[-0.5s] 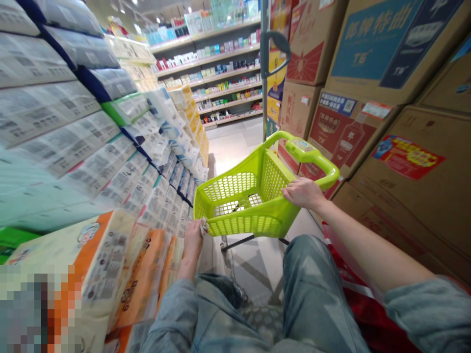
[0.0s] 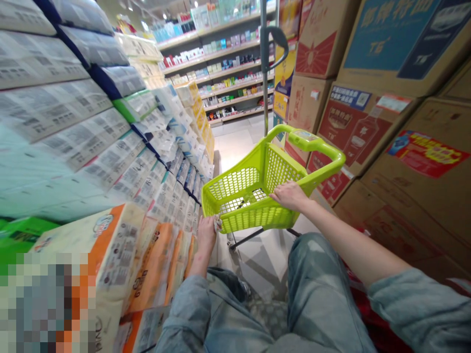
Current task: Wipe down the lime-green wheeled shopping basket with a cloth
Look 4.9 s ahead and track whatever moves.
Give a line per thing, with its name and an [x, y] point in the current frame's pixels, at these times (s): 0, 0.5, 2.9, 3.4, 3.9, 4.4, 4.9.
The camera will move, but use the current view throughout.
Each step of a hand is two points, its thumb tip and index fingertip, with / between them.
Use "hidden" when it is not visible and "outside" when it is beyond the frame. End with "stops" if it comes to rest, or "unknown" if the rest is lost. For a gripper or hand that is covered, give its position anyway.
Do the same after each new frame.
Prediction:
lime-green wheeled shopping basket: [260, 188] [260, 190] [258, 195] [261, 194] [265, 194] stops
crumpled beige cloth: [216, 224] [230, 226] [238, 247] [222, 232] [220, 223] [228, 238] [229, 245]
left hand: [214, 224]/[218, 221] [232, 229]/[229, 217] [238, 241]/[235, 243] [223, 234]/[222, 227] [220, 227]/[221, 221] [231, 244]/[230, 234] [234, 246]/[231, 244]
right hand: [270, 194]/[279, 196] [266, 199]/[276, 202] [257, 204]/[265, 210] [259, 205]/[268, 211] [264, 205]/[271, 212] [270, 205]/[277, 211] [269, 205]/[275, 212]

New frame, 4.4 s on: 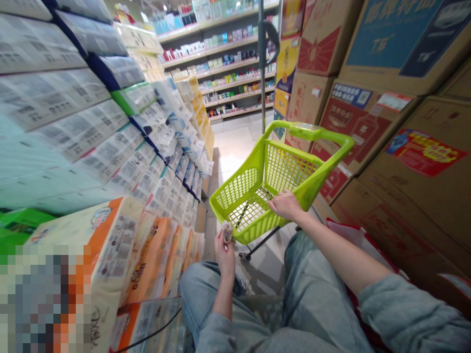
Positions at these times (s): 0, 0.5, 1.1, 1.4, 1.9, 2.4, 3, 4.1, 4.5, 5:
lime-green wheeled shopping basket: [266, 191] [266, 191] [267, 191] [267, 190] [267, 190] [271, 189] [279, 192] [272, 189] stops
crumpled beige cloth: [227, 232] [227, 240] [234, 241] [214, 228] [222, 226] [226, 225] [218, 208] [227, 239] [237, 238] [234, 236]
left hand: [229, 238]/[229, 229] [232, 240]/[230, 239] [237, 238]/[233, 238] [219, 229]/[219, 229] [229, 226]/[229, 232] [233, 227]/[234, 231] [223, 211]/[225, 214] [230, 234]/[231, 232] [241, 240]/[242, 237] [239, 235]/[236, 230]
right hand: [269, 200]/[275, 207] [267, 201]/[273, 208] [268, 201]/[274, 208] [267, 202]/[274, 209] [268, 200]/[274, 206] [249, 223]/[256, 228] [257, 227]/[265, 234] [257, 221]/[266, 227] stops

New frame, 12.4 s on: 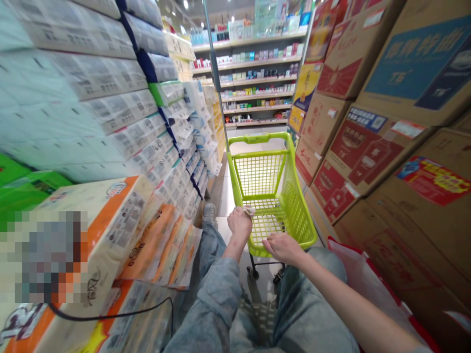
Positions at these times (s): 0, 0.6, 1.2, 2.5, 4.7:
crumpled beige cloth: hidden [246, 213] [234, 195] hidden [231, 187]
right hand: [263, 241]/[270, 249] [265, 243]/[273, 251] [263, 243]/[273, 250] [270, 235]/[279, 244] [267, 237]/[268, 240]

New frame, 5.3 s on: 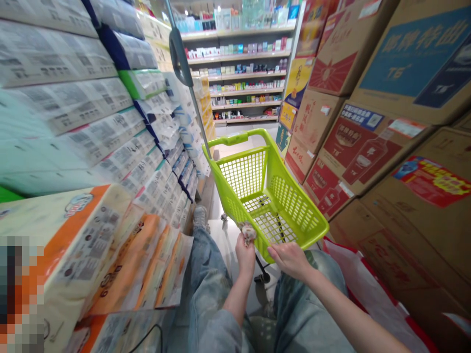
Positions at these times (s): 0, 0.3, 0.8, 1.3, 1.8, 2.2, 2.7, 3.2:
crumpled beige cloth: [248, 232] [248, 236] [239, 215] [244, 223] [244, 227] [246, 229] [249, 236] [252, 236]
left hand: [252, 238]/[252, 230] [248, 242]/[248, 232] [243, 218]/[242, 211] [247, 227]/[246, 219] [251, 232]/[246, 222] [252, 232]/[248, 225] [253, 239]/[250, 231] [258, 239]/[256, 232]

